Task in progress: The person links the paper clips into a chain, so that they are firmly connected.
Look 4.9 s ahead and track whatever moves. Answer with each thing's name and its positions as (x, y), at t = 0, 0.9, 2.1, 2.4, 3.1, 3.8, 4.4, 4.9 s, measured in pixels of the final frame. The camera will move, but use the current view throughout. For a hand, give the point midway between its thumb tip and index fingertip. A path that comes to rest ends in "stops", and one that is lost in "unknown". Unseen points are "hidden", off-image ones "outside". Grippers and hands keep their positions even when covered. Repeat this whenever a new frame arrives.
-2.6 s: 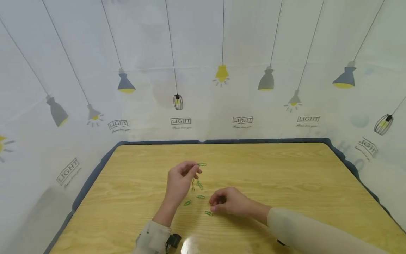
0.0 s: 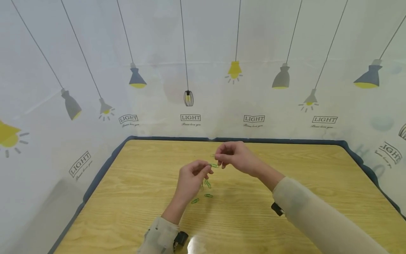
green and yellow paper clip chain: (204, 179) (202, 180) (205, 174) (206, 178) (194, 178) stops
green paper clip: (215, 156) (214, 164) (210, 159) (211, 161) (203, 156) (200, 155) (202, 156) (203, 156)
left hand: (211, 165) (209, 163) (211, 160) (211, 161) (204, 158) (200, 157) (203, 157) (203, 157)
right hand: (216, 156) (216, 161) (213, 158) (214, 158) (215, 161) (206, 175) (207, 178) (208, 180)

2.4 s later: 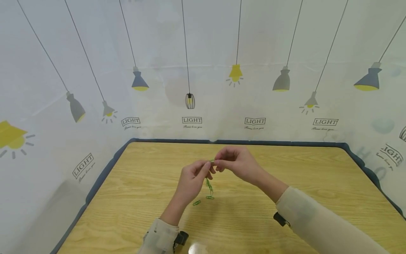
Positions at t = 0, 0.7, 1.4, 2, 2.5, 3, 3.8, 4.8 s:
green and yellow paper clip chain: (207, 180) (196, 179) (192, 178) (194, 179) (194, 179) (194, 179) (197, 179) (202, 178)
green paper clip: (212, 162) (203, 158) (201, 157) (203, 157) (204, 157) stops
green paper clip: (207, 183) (207, 183) (207, 183) (209, 184) (209, 185) (209, 185) (219, 168) (212, 158)
left hand: (213, 162) (205, 159) (201, 158) (204, 159) (205, 159) (205, 159) (207, 158) (209, 160)
right hand: (215, 160) (216, 163) (208, 177) (208, 180) (209, 182) (209, 182) (219, 166) (212, 155)

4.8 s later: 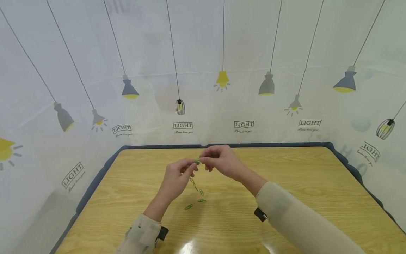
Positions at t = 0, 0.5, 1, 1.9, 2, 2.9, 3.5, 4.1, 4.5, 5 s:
right hand: (201, 158) (204, 157) (207, 155) (204, 155) (204, 155) (202, 156) (205, 162) (202, 182) (200, 185) (201, 186)

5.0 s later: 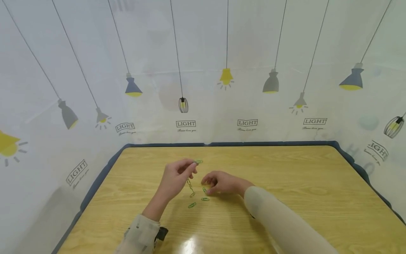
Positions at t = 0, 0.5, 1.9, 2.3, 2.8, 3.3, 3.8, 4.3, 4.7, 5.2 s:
green paper clip: (204, 190) (204, 190) (207, 190) (206, 187) (211, 166) (204, 154) (199, 159) stops
right hand: (204, 185) (204, 185) (206, 186) (205, 185) (212, 164) (206, 154) (201, 157) stops

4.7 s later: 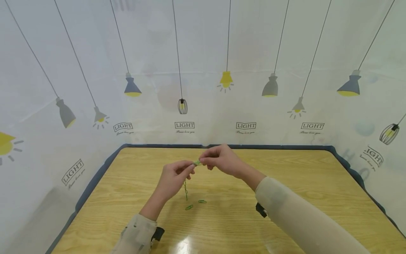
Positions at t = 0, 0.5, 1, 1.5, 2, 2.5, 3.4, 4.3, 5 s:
right hand: (201, 159) (202, 159) (204, 156) (201, 156) (199, 158) (200, 158) (203, 172) (203, 193) (204, 196)

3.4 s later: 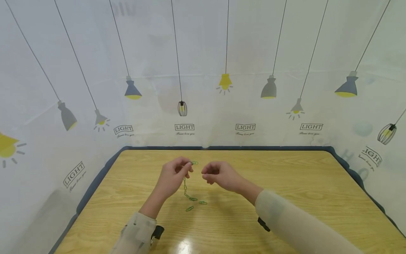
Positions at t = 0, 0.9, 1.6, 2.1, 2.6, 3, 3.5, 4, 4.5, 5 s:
green paper clip: (203, 202) (203, 202) (203, 202) (202, 202) (202, 202) (203, 202) (203, 203) (206, 198) (212, 162) (205, 160)
right hand: (203, 173) (203, 194) (204, 197) (203, 198) (202, 198) (203, 199) (205, 200) (208, 195) (209, 163) (204, 157)

